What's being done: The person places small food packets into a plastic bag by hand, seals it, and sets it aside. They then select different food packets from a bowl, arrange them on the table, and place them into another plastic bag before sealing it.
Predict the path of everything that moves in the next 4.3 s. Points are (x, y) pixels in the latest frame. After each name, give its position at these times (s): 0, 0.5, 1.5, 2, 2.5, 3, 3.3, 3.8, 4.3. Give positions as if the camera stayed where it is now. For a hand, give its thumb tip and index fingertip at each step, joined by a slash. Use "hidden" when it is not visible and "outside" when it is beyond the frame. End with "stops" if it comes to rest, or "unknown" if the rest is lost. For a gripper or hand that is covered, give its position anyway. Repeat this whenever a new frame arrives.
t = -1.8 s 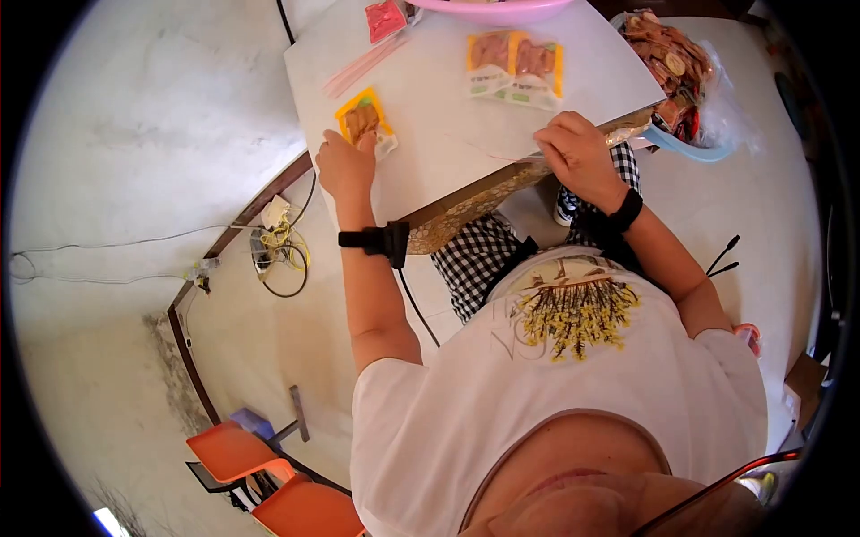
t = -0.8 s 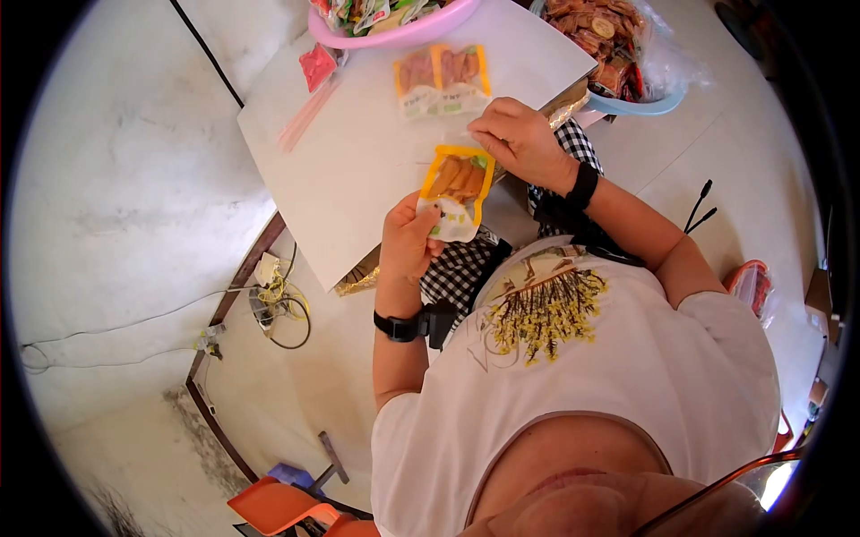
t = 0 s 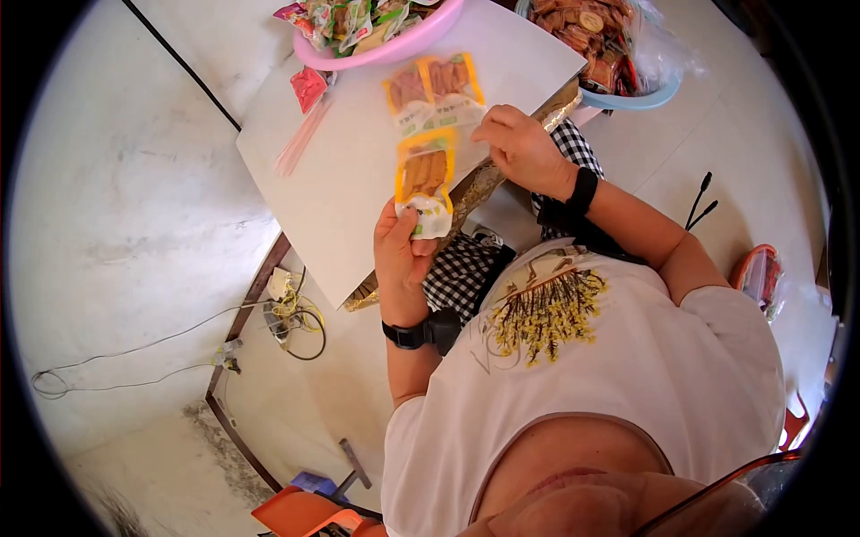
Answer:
yellow snack packet: (425, 183) (445, 156) (462, 89) (455, 83) (455, 83) (444, 80) (432, 80) (426, 121) (422, 130)
yellow snack packet: (407, 97) (407, 97) (407, 97) (407, 97) (407, 97) (413, 98) (407, 100) (393, 153) (383, 163)
clear zip plastic bag: (438, 114) (440, 114) (449, 110) (447, 110) (448, 117) (424, 102) (387, 93) (371, 136) (363, 144)
left hand: (409, 206)/(414, 187) (432, 176)/(435, 162) (465, 132)/(454, 116) (471, 152)/(460, 131) (428, 189)/(437, 174) (373, 148)/(368, 147) (315, 136)/(312, 134) (280, 160)/(278, 158) (268, 164)/(268, 157)
right hand: (491, 143)/(479, 138) (481, 150)/(476, 143) (492, 159)/(489, 154) (506, 156)/(502, 145) (518, 160)/(509, 158) (485, 65)/(485, 58) (429, 22)/(439, 13) (396, 38)/(412, 24) (388, 49)/(385, 39)

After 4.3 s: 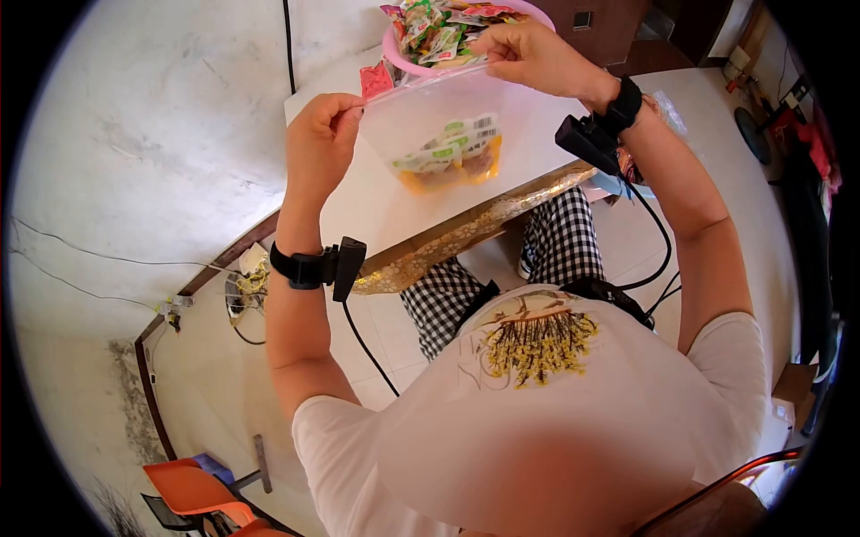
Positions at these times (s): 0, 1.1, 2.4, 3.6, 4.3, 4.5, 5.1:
yellow snack packet: (472, 148) (461, 156) (436, 155) (735, 291) (661, 362) hidden hidden
yellow snack packet: (422, 166) (414, 171) (395, 173) hidden hidden hidden hidden
clear zip plastic bag: (437, 130) (431, 140) (403, 142) (742, 285) (661, 360) (650, 349) hidden
left hand: (354, 110)/(357, 105) (419, 104)/(412, 98) (321, 119)/(323, 124) (477, 175)/(469, 164) (461, 175)/(457, 163) (468, 180)/(467, 167) (411, 184)/(399, 161)
right hand: (486, 71)/(487, 63) (454, 71)/(443, 78) (421, 72)/(417, 52) (760, 276)/(759, 281) (677, 373)/(677, 374) (659, 363)/(662, 366) (759, 198)/(761, 204)

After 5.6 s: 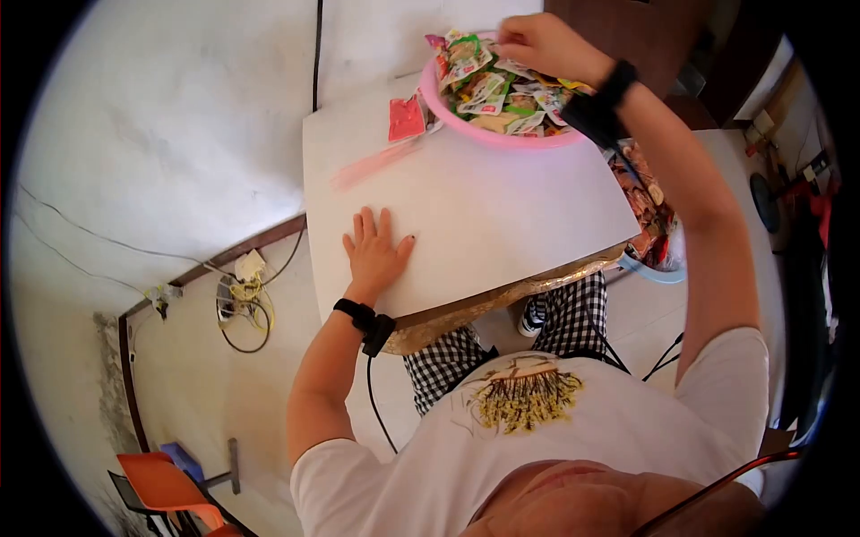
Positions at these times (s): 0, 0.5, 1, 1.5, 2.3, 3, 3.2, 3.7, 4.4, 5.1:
pink and white snack packet: (439, 50) (434, 41) (458, 43) (421, 206) (419, 188) stops
red snack packet: (541, 60) (541, 60) (541, 60) (541, 60) (541, 60) (546, 38) (538, 32) (466, 210) (455, 202) (455, 202)
left hand: (408, 241)/(382, 212) (409, 236)/(382, 209) (408, 236)/(381, 208) (409, 235)/(382, 206) (413, 243)/(400, 208) stops
right hand: (502, 52)/(509, 45) (425, 52)/(440, 47) (456, 23)/(456, 28) (437, 198)/(422, 189) (443, 193)/(444, 189) (550, 27)/(559, 33) (555, 5)/(554, 20) (449, 194)/(440, 191) (402, 160)/(398, 154) (409, 126)/(421, 99)

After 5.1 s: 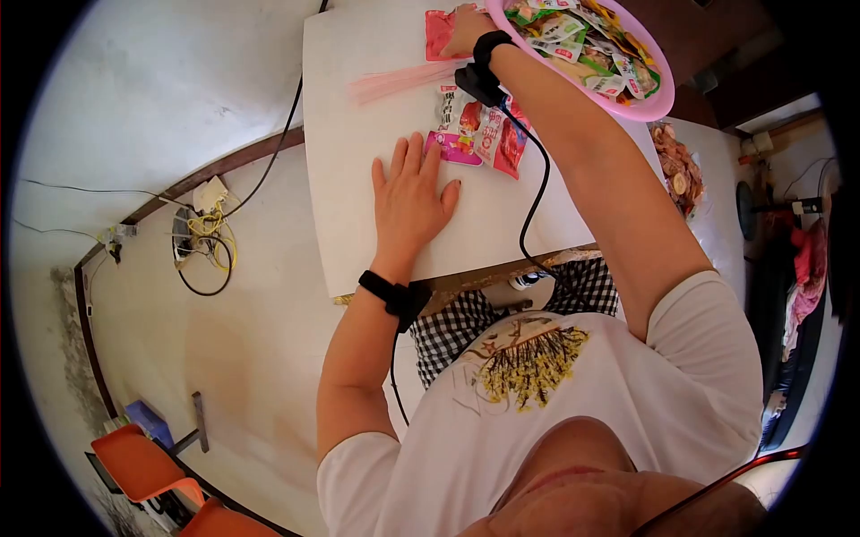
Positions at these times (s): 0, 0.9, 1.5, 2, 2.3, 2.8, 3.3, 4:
red snack packet: (445, 34) (510, 122) (535, 109) stops
right hand: (441, 49)/(461, 22) (519, 205)/(502, 151) (512, 178)/(505, 139) (611, 195)/(611, 167) (655, 100)/(660, 92) (657, 80)/(660, 75) (604, 2)/outside (576, 8)/outside

